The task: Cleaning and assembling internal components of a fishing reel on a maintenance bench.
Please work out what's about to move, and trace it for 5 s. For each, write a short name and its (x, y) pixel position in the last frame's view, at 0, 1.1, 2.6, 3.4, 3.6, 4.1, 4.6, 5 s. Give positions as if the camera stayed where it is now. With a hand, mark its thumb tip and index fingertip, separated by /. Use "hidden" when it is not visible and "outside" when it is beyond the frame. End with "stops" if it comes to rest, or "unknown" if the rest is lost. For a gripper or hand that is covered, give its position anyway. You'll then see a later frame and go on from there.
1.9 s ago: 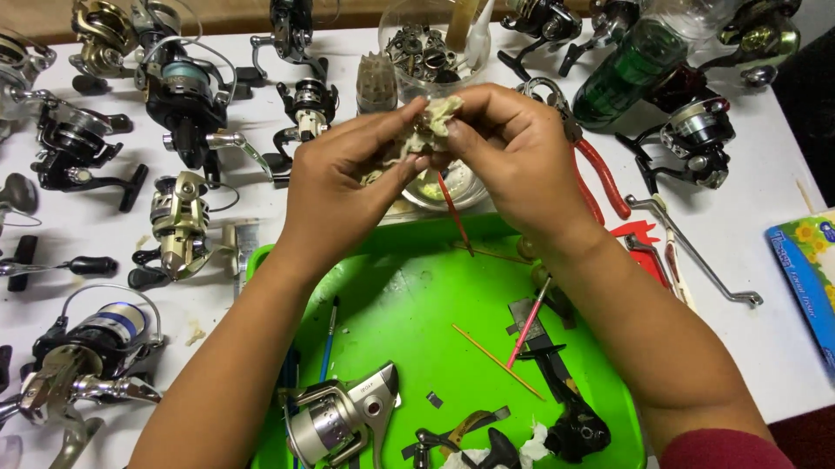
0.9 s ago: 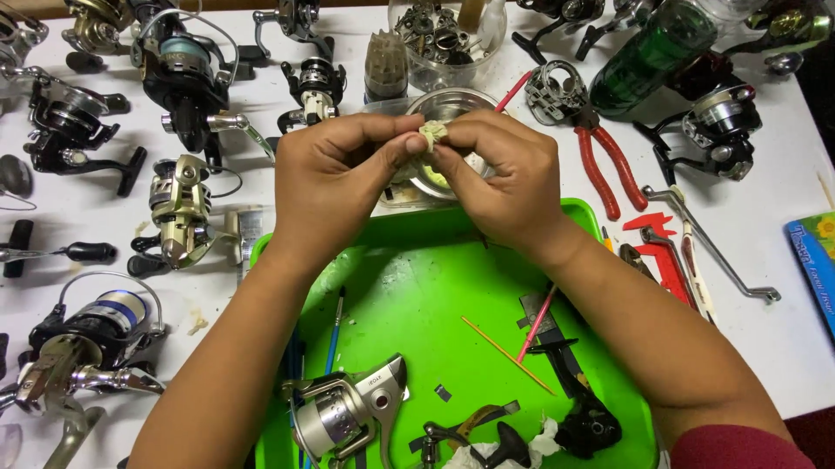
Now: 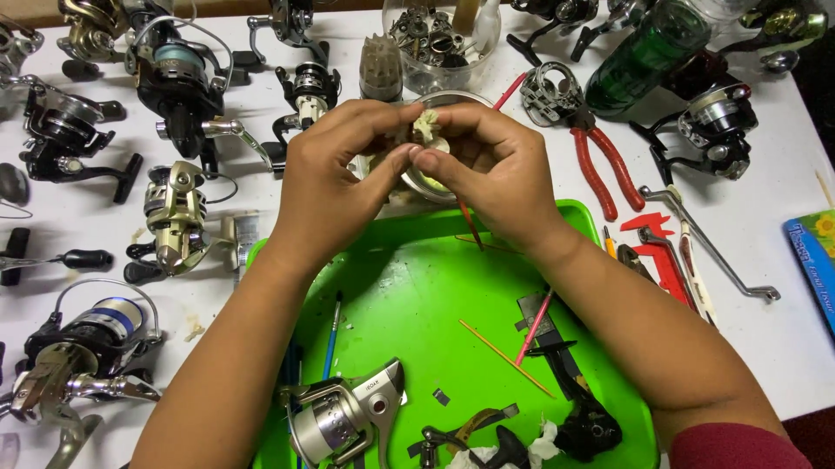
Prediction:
crumpled stained tissue: (424, 129) (410, 168) (422, 188) (414, 191) (433, 204) (427, 194) (419, 138) (424, 153)
small metal ball bearing: hidden (413, 139) (426, 141) (425, 142) (426, 145) (428, 137) (443, 130) (433, 137)
left hand: (414, 147)/(419, 110) (403, 139)/(413, 122) (422, 155)/(420, 151) (417, 150)/(413, 149) (417, 154)/(412, 150) (426, 154)/(409, 112) (409, 153)/(419, 135) (419, 147)/(425, 133)
right hand: (418, 159)/(426, 125) (426, 148)/(422, 125) (428, 155)/(438, 139) (431, 158)/(428, 116) (428, 159)/(431, 137) (435, 155)/(427, 121) (443, 147)/(437, 110) (431, 157)/(432, 116)

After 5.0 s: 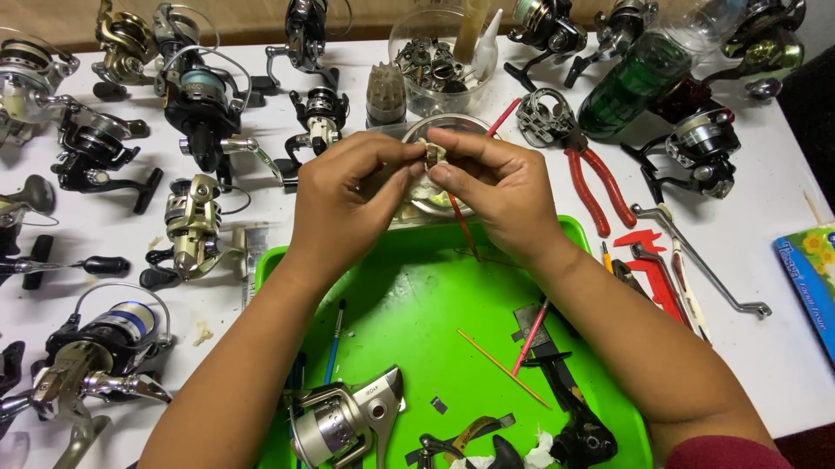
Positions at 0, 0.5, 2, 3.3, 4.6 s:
crumpled stained tissue: (425, 169) (417, 186) (444, 215) (466, 188) (446, 204)
small metal ball bearing: (433, 155) (396, 144) (408, 154) (420, 171) (424, 171)
left hand: (421, 163)/(426, 151) (385, 144)/(392, 137) (410, 172)/(402, 142) (415, 187)/(409, 159) (419, 185)/(416, 156)
right hand: (431, 173)/(433, 136) (438, 171)/(441, 157) (443, 157)/(431, 143) (431, 174)/(428, 164) (441, 178)/(434, 167)

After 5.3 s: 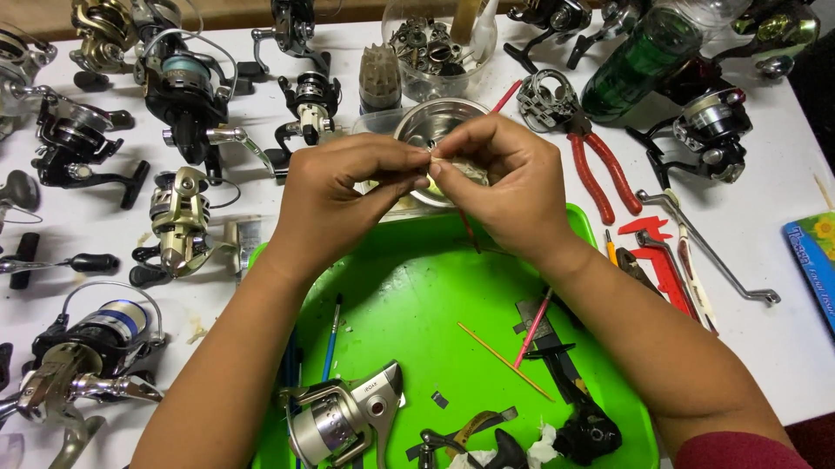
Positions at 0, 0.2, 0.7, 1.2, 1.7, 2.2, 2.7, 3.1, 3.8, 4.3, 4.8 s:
crumpled stained tissue: (467, 173) (465, 177) (454, 172) (467, 160) (455, 162) (461, 175) (462, 171) (462, 160) (462, 166) (448, 162) (446, 171)
small metal ball bearing: (421, 159) (421, 159) (421, 159) (429, 151) (424, 150) (424, 155) (423, 155) (430, 150) (424, 154) (417, 145) (411, 143)
left hand: (423, 174)/(426, 154) (420, 177)/(419, 154) (413, 168)/(414, 143) (422, 167)/(423, 127) (428, 159)/(424, 135) (415, 163)/(421, 153) (421, 162)/(423, 150) (423, 171)/(423, 131) (422, 169)/(423, 139) (408, 154)/(417, 129) (405, 153)/(413, 125)
right hand: (432, 168)/(440, 150) (427, 169)/(441, 158) (434, 159)/(445, 155) (441, 150)/(462, 150) (436, 154)/(460, 157) (429, 160)/(450, 176) (428, 158)/(453, 172) (441, 148)/(461, 165) (435, 151)/(446, 164) (447, 144)/(451, 126) (446, 139)/(444, 120)

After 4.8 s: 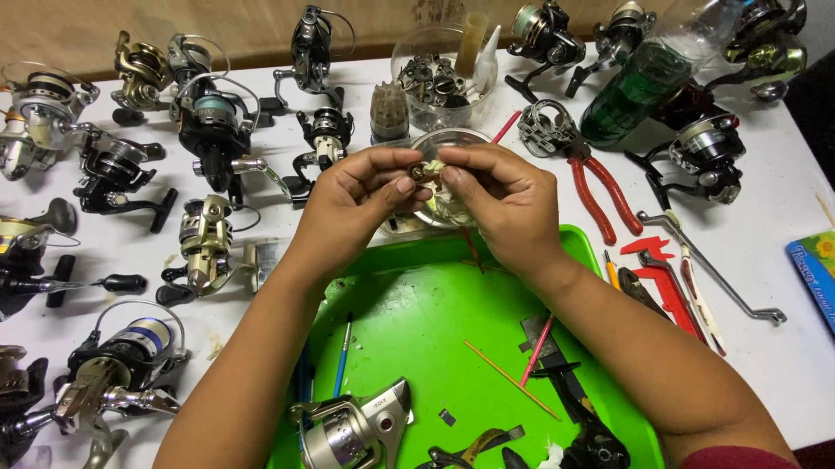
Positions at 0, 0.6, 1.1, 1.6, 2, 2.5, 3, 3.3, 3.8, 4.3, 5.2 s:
crumpled stained tissue: (449, 198) (443, 197) (448, 212) (447, 212) (443, 217) (407, 209) (417, 202) (420, 202) (411, 197) (422, 208) (424, 205)
small metal ball bearing: (416, 172) (415, 175) (421, 177) (407, 163) (414, 172) (428, 184) (432, 176) (434, 171) (437, 176) (428, 178) (429, 182)
left hand: (411, 182)/(418, 156) (411, 182)/(418, 157) (418, 192)/(415, 167) (405, 176)/(401, 144) (409, 185)/(410, 156) (423, 195)/(426, 167) (406, 188)/(421, 178) (392, 175)/(421, 156) (392, 170)/(411, 157) (413, 194)/(419, 161) (420, 190)/(420, 167)
right hand: (448, 169)/(446, 152) (443, 175)/(440, 158) (435, 183)/(433, 170) (440, 176)/(432, 155) (444, 176)/(438, 163) (436, 189)/(439, 150) (448, 171)/(447, 151) (434, 188)/(439, 158) (429, 192)/(439, 164) (426, 191)/(426, 175) (433, 189)/(434, 170)

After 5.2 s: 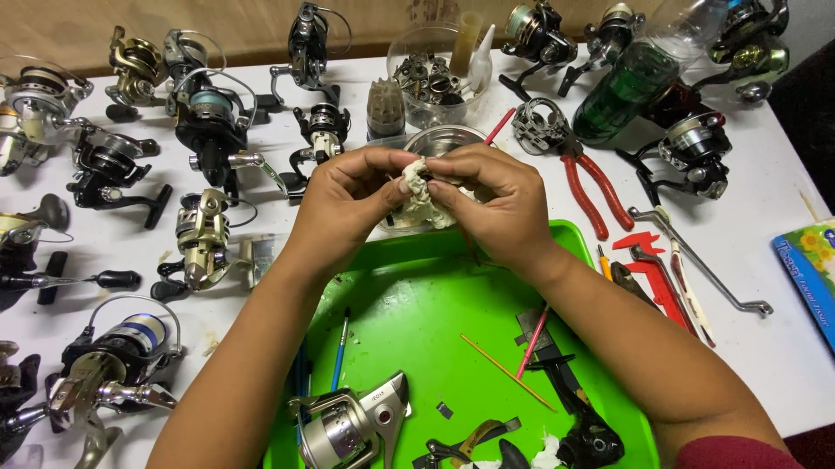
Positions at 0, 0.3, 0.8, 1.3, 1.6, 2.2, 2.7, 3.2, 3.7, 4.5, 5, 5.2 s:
crumpled stained tissue: (421, 198) (422, 199) (419, 210) (415, 191) (416, 186) (425, 194) (429, 201) (429, 209) (434, 219) (456, 179) (543, 193) (471, 318)
small metal ball bearing: (427, 175) (427, 177) (424, 181) (426, 168) (430, 169) (423, 165) (421, 171) (419, 177) (423, 184) (387, 153) (375, 127) (369, 157)
left hand: (418, 182)/(418, 160) (416, 183)/(416, 167) (407, 180)/(416, 172) (398, 165)/(405, 136) (431, 186)/(427, 164) (412, 166)/(413, 157) (407, 171)/(415, 171) (409, 174)/(420, 179) (414, 178)/(420, 185) (379, 155)/(379, 158) (374, 142)/(370, 119) (369, 167)/(364, 159)
right hand: (431, 181)/(432, 163) (429, 182)/(432, 165) (426, 190)/(429, 160) (432, 173)/(429, 149) (432, 175)/(436, 156) (432, 180)/(435, 157) (429, 182)/(432, 158) (427, 191)/(431, 164) (433, 184)/(433, 169) (467, 163)/(472, 132) (538, 209)/(548, 181) (473, 331)/(461, 321)

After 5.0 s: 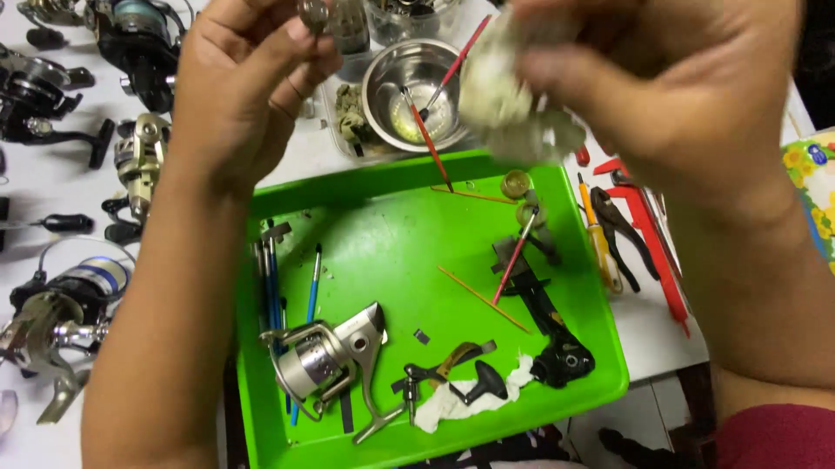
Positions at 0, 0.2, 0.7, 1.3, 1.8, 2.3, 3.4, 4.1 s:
crumpled stained tissue: (511, 94) (440, 240) (391, 278) stops
small metal ball bearing: (313, 13) (307, 48) (327, 98) (379, 156) (379, 161) (387, 176) (384, 178) (386, 183)
thin wooden skewer: (484, 298) (484, 298) (484, 298) (467, 299) (473, 305) (455, 211) (468, 141) (469, 164)
left hand: (314, 32)/(306, 4) (309, 61)/(301, 51) (334, 114)/(323, 82) (381, 174)/(386, 123) (379, 178)/(378, 136) (389, 196)/(394, 146) (395, 199)/(387, 142) (394, 201)/(387, 146)
right hand: (499, 100)/(508, 61) (433, 242)/(419, 232) (476, 312)/(503, 302) (482, 305)/(490, 315) (491, 308)/(504, 311) (481, 238)/(450, 161) (418, 169)/(427, 150) (420, 178)/(426, 169)

